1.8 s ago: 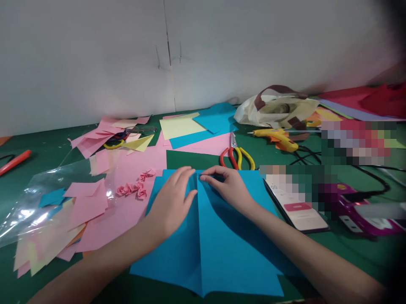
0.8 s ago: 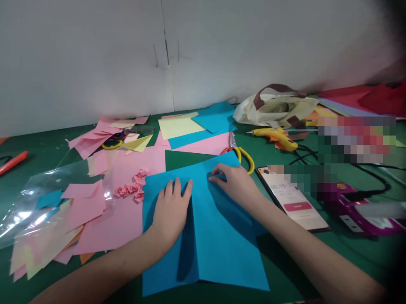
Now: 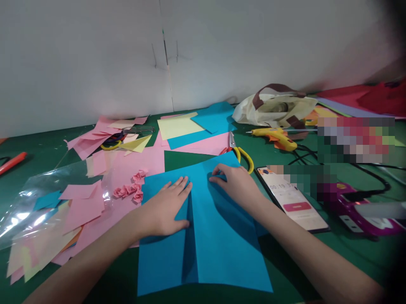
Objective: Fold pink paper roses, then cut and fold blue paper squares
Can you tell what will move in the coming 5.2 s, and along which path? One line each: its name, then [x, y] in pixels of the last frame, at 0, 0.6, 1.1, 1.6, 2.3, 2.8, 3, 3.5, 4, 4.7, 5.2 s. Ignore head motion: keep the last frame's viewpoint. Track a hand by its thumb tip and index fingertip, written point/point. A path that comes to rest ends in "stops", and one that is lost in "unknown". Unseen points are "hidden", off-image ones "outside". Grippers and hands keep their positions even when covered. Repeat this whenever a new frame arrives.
large creased blue paper sheet: [199, 225] [201, 225] [202, 225] [201, 220] [198, 201] [199, 201] [199, 201] [201, 202] [203, 202] [206, 200] [207, 200]
left hand: [188, 222]/[194, 184] [187, 236]/[197, 189] [186, 237]/[200, 192] [186, 230]/[196, 186] [185, 214]/[189, 178] [181, 212]/[191, 188] [185, 227]/[193, 188] [184, 248]/[195, 190] [185, 249]/[200, 194] [177, 245]/[208, 221] [203, 271]/[212, 224]
right hand: [211, 177]/[214, 176] [214, 176]/[216, 176] [215, 177]/[218, 176] [221, 180]/[224, 173] [226, 179]/[228, 163] [229, 179]/[229, 166] [228, 181]/[228, 171] [231, 189]/[229, 184] [235, 192]/[232, 192] [240, 188]/[238, 188] [242, 191]/[238, 189]

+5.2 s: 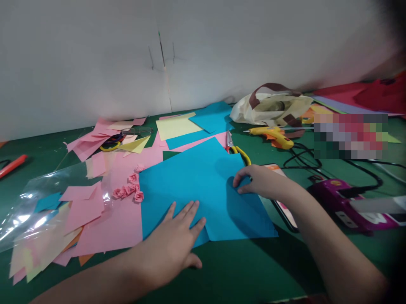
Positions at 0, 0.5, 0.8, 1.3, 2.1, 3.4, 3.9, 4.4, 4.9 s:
large creased blue paper sheet: [206, 198] [208, 197] [238, 186] [217, 174] [206, 185] [213, 276] [204, 248] [200, 235] [199, 235]
blue paper half-sheet: hidden hidden [175, 194] [163, 195] [166, 207] [165, 197] stops
left hand: [202, 268]/[210, 223] [194, 299]/[214, 237] [188, 303]/[216, 244] outside/[215, 277] [202, 270]/[217, 218] [166, 295]/[182, 285] [158, 277]/[154, 257] [159, 246]/[163, 223] [155, 249]/[161, 223]
right hand: [240, 190]/[236, 188] [241, 188]/[237, 188] [247, 179]/[241, 181] [226, 164]/[221, 164] [220, 168]/[227, 149] unknown

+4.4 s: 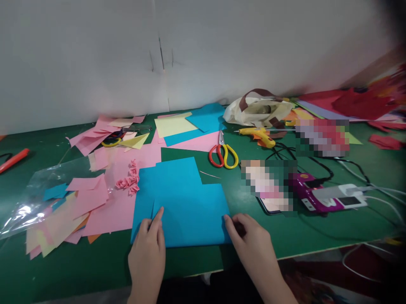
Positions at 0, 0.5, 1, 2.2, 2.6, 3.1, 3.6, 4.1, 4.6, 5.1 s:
left hand: [158, 225]/[161, 209] [155, 228]/[160, 209] [154, 227]/[158, 208] [147, 232]/[158, 208] [149, 229]/[159, 206] [163, 228]/[183, 206] [174, 224]/[176, 199] [196, 240]/[184, 204] [189, 245]/[183, 203] [181, 236]/[179, 204]
right hand: [224, 215]/[233, 233] [223, 216]/[223, 205] [224, 218]/[220, 204] [225, 216]/[220, 205] [226, 216]/[220, 205] [226, 216]/[219, 205] [227, 215]/[219, 205] [221, 218]/[216, 209] [183, 244]/[191, 240] [200, 244]/[204, 242]

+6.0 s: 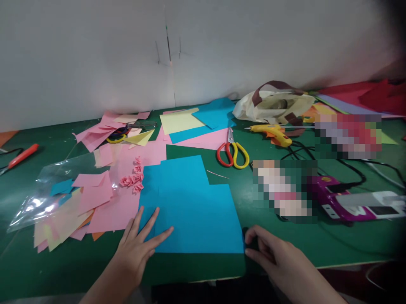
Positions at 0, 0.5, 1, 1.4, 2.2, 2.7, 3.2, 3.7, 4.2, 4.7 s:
large creased blue paper sheet: [197, 220] [197, 219] [198, 220] [197, 219] [198, 219] [198, 221] [193, 226] [203, 219] [207, 208] [192, 237]
left hand: [144, 239]/[168, 227] [160, 241]/[157, 213] [175, 257]/[190, 253] [186, 277]/[193, 257] [174, 283]/[189, 254] [132, 265]/[164, 252] [139, 257]/[140, 253] [172, 224]/[170, 195] [167, 180]/[159, 187] [188, 186]/[191, 185]
right hand: [250, 248]/[248, 248] [249, 249]/[249, 249] [230, 251]/[218, 246] [207, 263]/[191, 253] [222, 263]/[198, 257] [252, 272]/[231, 260] [256, 253]/[245, 248] [193, 198]/[188, 177] [210, 170]/[207, 169] [208, 177]/[200, 160]

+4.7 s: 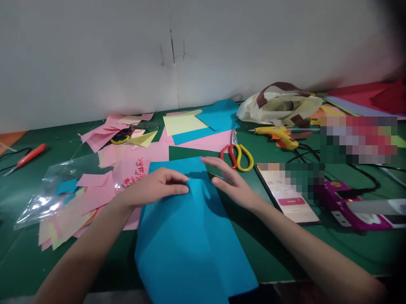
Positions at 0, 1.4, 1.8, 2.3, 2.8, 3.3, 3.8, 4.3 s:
large creased blue paper sheet: [193, 241] [195, 233] [197, 234] [199, 216] [193, 222] [193, 220] [196, 217] [195, 216]
left hand: [190, 189]/[193, 187] [197, 177]/[196, 178] [195, 174]/[193, 176] [196, 190]/[196, 178] [175, 186]/[192, 175] [181, 188]/[194, 174] [186, 186]/[194, 178] [170, 194]/[195, 180]
right hand: [211, 179]/[203, 162] [196, 179]/[197, 179] [197, 177]/[198, 177] [208, 171]/[209, 164] [213, 176]/[214, 173] [214, 175]/[216, 174] stops

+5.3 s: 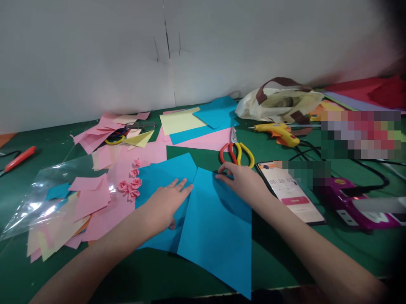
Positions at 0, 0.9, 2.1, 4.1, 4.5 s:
large creased blue paper sheet: [197, 223] [199, 216] [200, 204] [205, 205] [206, 205]
left hand: [167, 224]/[195, 187] [171, 218]/[193, 188] [181, 219]/[194, 186] unknown
right hand: [218, 176]/[220, 174] [218, 172]/[220, 169] [228, 174]/[233, 145] [235, 173]/[228, 156] [235, 172]/[229, 157]

